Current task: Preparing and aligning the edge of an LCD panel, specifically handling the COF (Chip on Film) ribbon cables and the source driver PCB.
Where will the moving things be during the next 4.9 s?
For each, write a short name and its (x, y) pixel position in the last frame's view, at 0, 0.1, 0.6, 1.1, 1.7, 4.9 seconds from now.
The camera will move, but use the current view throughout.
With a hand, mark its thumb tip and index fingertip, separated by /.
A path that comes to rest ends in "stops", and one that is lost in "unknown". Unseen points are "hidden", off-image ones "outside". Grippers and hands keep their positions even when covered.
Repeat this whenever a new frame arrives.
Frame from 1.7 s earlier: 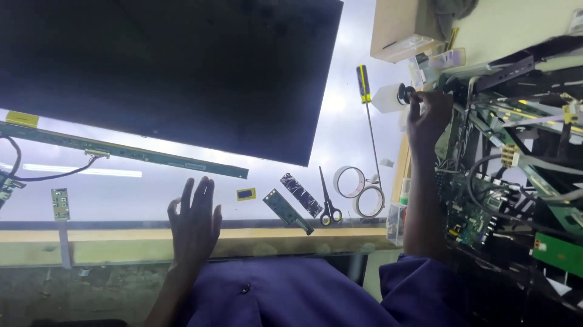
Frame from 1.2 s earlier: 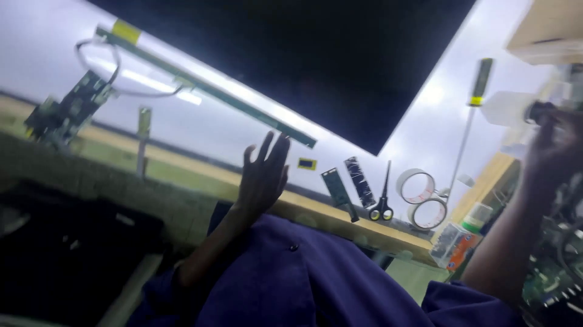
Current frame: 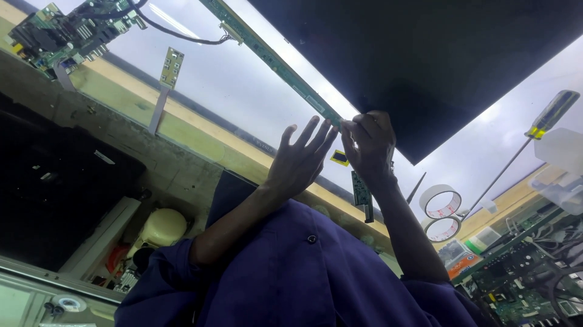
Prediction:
small white cotton wad: (346, 124) (346, 124) (351, 124) (348, 124) (453, 186) hidden
left hand: (320, 154)/(339, 129) (319, 154)/(338, 128) (320, 155)/(338, 128) (321, 156)/(339, 131) (325, 161)/(343, 139) (292, 196)/(282, 204)
right hand: (349, 123)/(346, 127) (349, 123)/(346, 127) (352, 123)/(349, 128) (354, 123)/(350, 130) (453, 186)/(455, 188) (342, 203)/(338, 195)

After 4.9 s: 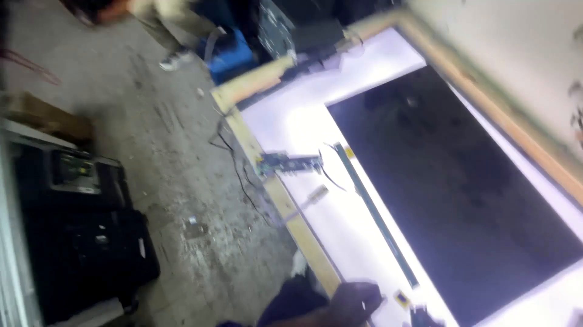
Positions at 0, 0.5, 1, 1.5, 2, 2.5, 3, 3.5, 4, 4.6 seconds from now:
small green circuit board piece: hidden (435, 293) (428, 279) (425, 277) (425, 277) (426, 277) (426, 281) (425, 282) (423, 278) (424, 273)
left hand: (385, 294)/(373, 301) (401, 298)/(409, 278) (406, 306)/(409, 275) (401, 304)/(406, 278) (401, 301)/(406, 282) (402, 302)/(406, 284) (401, 305)/(407, 285) (401, 312)/(406, 288) stops
right hand: outside/(417, 313) (425, 293)/(429, 284) (417, 282)/(419, 274) (416, 282)/(416, 272) (415, 281)/(416, 270) (418, 279)/(417, 269) (418, 282)/(417, 271) (418, 284)/(417, 271) (418, 278)/(417, 268) (417, 272)/(417, 263)

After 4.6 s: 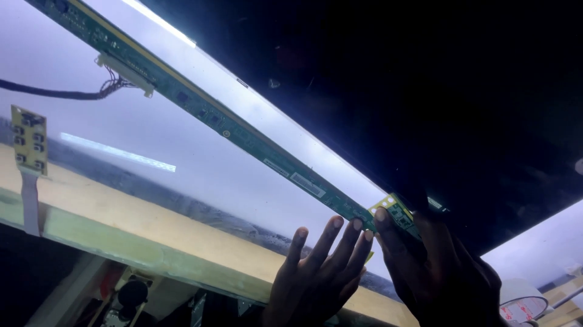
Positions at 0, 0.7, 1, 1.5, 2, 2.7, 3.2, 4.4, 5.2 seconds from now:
small green circuit board piece: (400, 217) (386, 210) (386, 209) (383, 209) (385, 209) (381, 206) (387, 204) (409, 221) (416, 226)
right hand: (383, 227)/(380, 211) (373, 224)/(369, 202) (376, 222)/(368, 201) (371, 223)/(365, 200) (371, 223)/(368, 199) (364, 224)/(365, 197) (377, 215)/(373, 196) (401, 228)/(397, 208) (407, 228)/(402, 211)

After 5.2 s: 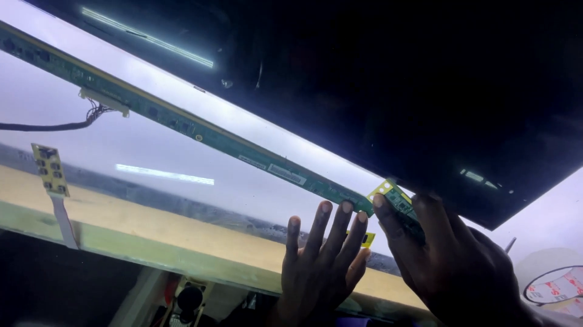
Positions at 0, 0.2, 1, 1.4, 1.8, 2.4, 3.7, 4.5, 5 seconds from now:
small green circuit board piece: (398, 203) (398, 204) (399, 203) (397, 201) (397, 201) (401, 202) (395, 200) (377, 195) (369, 187)
right hand: (391, 206)/(380, 188) (396, 209)/(383, 191) (388, 209)/(383, 191) (386, 209)/(380, 191) (385, 206)/(382, 194) (388, 206)/(383, 196) (387, 209)/(377, 190) (376, 205)/(363, 187) (364, 203)/(352, 181)

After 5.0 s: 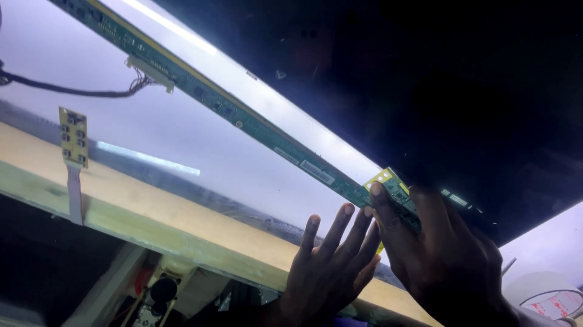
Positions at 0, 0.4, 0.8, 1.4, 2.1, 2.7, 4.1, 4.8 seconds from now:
small green circuit board piece: (395, 193) (406, 200) (396, 192) (395, 194) (415, 211) (415, 214) (402, 180) (407, 204)
right hand: (388, 207)/(381, 185) (391, 214)/(384, 190) (384, 212)/(376, 184) (385, 208)/(377, 184) (414, 218)/(407, 200) (414, 218)/(413, 202) (407, 197)/(400, 177) (409, 217)/(404, 199)

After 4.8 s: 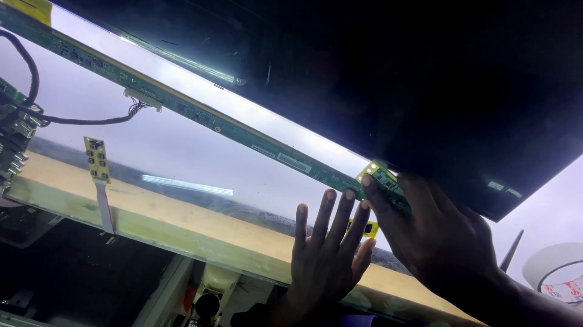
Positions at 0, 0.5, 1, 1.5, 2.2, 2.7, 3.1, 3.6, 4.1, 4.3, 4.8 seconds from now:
small green circuit board piece: (385, 183) outside outside outside stops
left hand: (372, 240)/(364, 204) (386, 255)/(383, 219) (399, 317)/(400, 288) outside outside/(208, 323) (207, 195)/(162, 155) (230, 138)/(196, 56) (222, 137)/(188, 50) (227, 122)/(191, 28) (233, 129)/(187, 33) (65, 266)/(44, 255)
right hand: (382, 194)/(371, 176) outside outside outside (365, 282)/(409, 237) (326, 224)/(396, 174) (321, 206)/(406, 155) (320, 209)/(399, 166) (336, 180)/(420, 133) (345, 170)/(429, 114) (317, 306)/(384, 282)

